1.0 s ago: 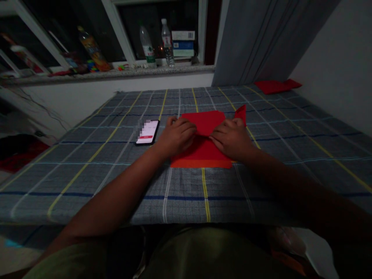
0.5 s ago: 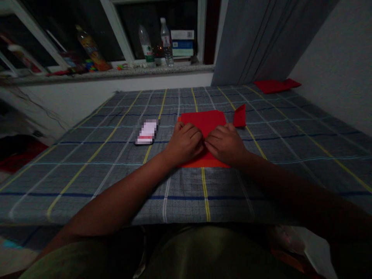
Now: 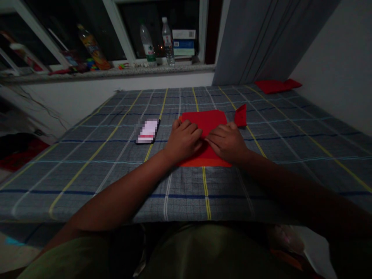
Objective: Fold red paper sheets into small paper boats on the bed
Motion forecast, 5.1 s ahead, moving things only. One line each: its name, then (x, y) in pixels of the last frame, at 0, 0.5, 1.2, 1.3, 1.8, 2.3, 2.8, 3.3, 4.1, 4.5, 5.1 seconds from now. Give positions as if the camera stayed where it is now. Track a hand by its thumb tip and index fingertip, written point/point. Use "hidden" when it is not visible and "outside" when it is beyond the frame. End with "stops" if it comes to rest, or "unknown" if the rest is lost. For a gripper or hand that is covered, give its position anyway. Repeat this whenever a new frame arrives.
folded red paper sheet: (203, 136) (199, 132) (206, 137) (206, 136) (200, 131) (205, 135) (208, 135) (200, 127) (207, 139) (203, 135) (209, 136)
left hand: (200, 138)/(198, 138) (180, 129)/(181, 128) (203, 139)/(200, 140) (203, 139)/(200, 139) (181, 128)/(181, 129) (202, 139)/(199, 140) (198, 138)/(196, 140) (188, 120)/(187, 121) (205, 148)/(204, 126) (191, 132)/(189, 120) (207, 150)/(207, 133)
right hand: (207, 138)/(208, 143) (216, 133)/(215, 135) (207, 139)/(207, 143) (207, 138)/(206, 142) (217, 131)/(214, 133) (211, 136)/(206, 134) (219, 132)/(219, 132) (213, 129)/(218, 117) (211, 130)/(222, 134) (213, 132)/(222, 133) (214, 133)/(216, 126)

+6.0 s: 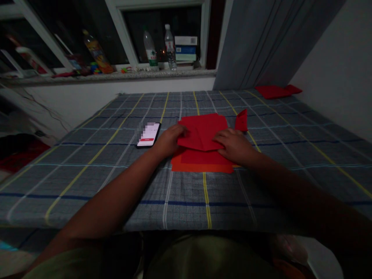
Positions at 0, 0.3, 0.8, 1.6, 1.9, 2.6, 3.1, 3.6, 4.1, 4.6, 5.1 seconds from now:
folded red paper sheet: (201, 136) (201, 138) (206, 147) (206, 147) (206, 149) (203, 150) stops
left hand: (183, 140)/(187, 137) (177, 141)/(190, 140) (200, 158)/(201, 150) (202, 160)/(204, 148) (201, 161)/(203, 149) (202, 160)/(201, 147) (204, 159)/(202, 146) (203, 160)/(201, 144) (197, 156)/(200, 146) (204, 158)/(200, 146) (203, 160)/(202, 142)
right hand: (219, 148)/(212, 141) (222, 148)/(215, 146) (223, 151)/(215, 150) (216, 142)/(210, 138) (212, 144)/(206, 145) (207, 153)/(202, 146) stops

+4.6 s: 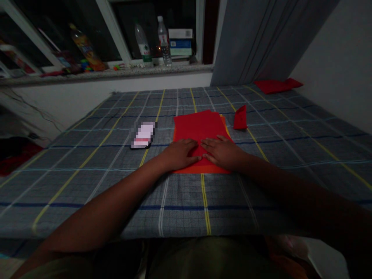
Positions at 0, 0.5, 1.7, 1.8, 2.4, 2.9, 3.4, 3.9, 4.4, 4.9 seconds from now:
right hand: (204, 155)/(199, 145) (204, 155)/(200, 144) (215, 158)/(214, 160) (219, 151)/(218, 154) (223, 134)/(222, 132) (207, 145)/(209, 142) (202, 154)/(204, 144) (205, 156)/(201, 151) (218, 144)/(217, 146) (219, 138)/(217, 133)

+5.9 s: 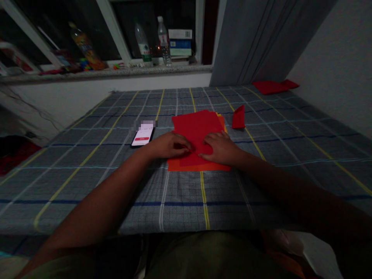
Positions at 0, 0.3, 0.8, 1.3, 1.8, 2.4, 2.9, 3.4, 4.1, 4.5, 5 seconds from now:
left hand: (188, 152)/(193, 153) (191, 147)/(193, 145) (193, 143)/(195, 134) (195, 146)/(195, 144) (196, 151)/(196, 141) (198, 152)/(197, 139) (198, 152)/(197, 139) (199, 155)/(197, 139) (201, 156)/(199, 141) (201, 158)/(200, 141) (201, 159)/(199, 142)
right hand: (199, 155)/(203, 145) (200, 155)/(194, 152) (203, 156)/(196, 158) (198, 155)/(198, 150) (199, 153)/(198, 149) (201, 152)/(197, 146) (201, 152)/(197, 146) (201, 152)/(196, 145) (204, 151)/(197, 143) (205, 150)/(198, 142) (209, 145)/(199, 140)

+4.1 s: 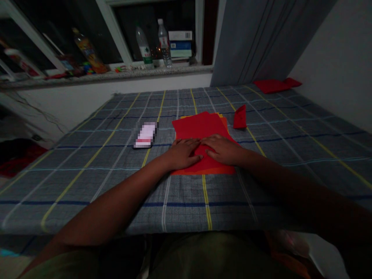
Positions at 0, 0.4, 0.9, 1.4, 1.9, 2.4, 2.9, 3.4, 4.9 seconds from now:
left hand: (202, 156)/(201, 141) (202, 158)/(201, 141) (203, 160)/(200, 142) (200, 155)/(201, 142) (200, 154)/(201, 142) (198, 154)/(200, 142) (183, 143)/(186, 135) (177, 140)/(184, 135) (188, 152)/(198, 148)
right hand: (206, 151)/(199, 143) (207, 150)/(200, 142) (210, 145)/(200, 140) (203, 153)/(199, 148) (201, 158)/(199, 147) (202, 160)/(200, 146) (201, 160)/(199, 146) (201, 160)/(199, 141) (216, 138)/(211, 131)

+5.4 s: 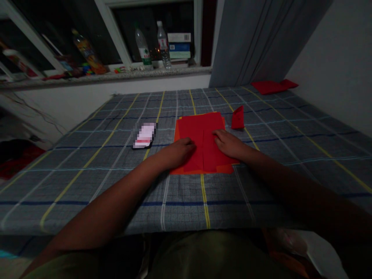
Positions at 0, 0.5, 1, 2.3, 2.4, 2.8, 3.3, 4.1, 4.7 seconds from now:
folded red paper sheet: (202, 150) (202, 150) (203, 151) (201, 157) (201, 157) (200, 158) (201, 155) (197, 150) (195, 151)
left hand: (191, 151)/(197, 149) (201, 158)/(193, 148) (199, 172)/(200, 151) (197, 170)/(202, 154) (196, 172)/(201, 154) (196, 166)/(202, 154) (197, 167)/(199, 158) (190, 152)/(193, 151) (188, 147)/(192, 144)
right hand: (215, 138)/(209, 135) (214, 136)/(213, 125) (211, 139)/(209, 128) (207, 168)/(202, 157) (207, 168)/(202, 157) (206, 169)/(202, 157) (205, 159)/(204, 163) (200, 151)/(199, 148) (199, 160)/(195, 149)

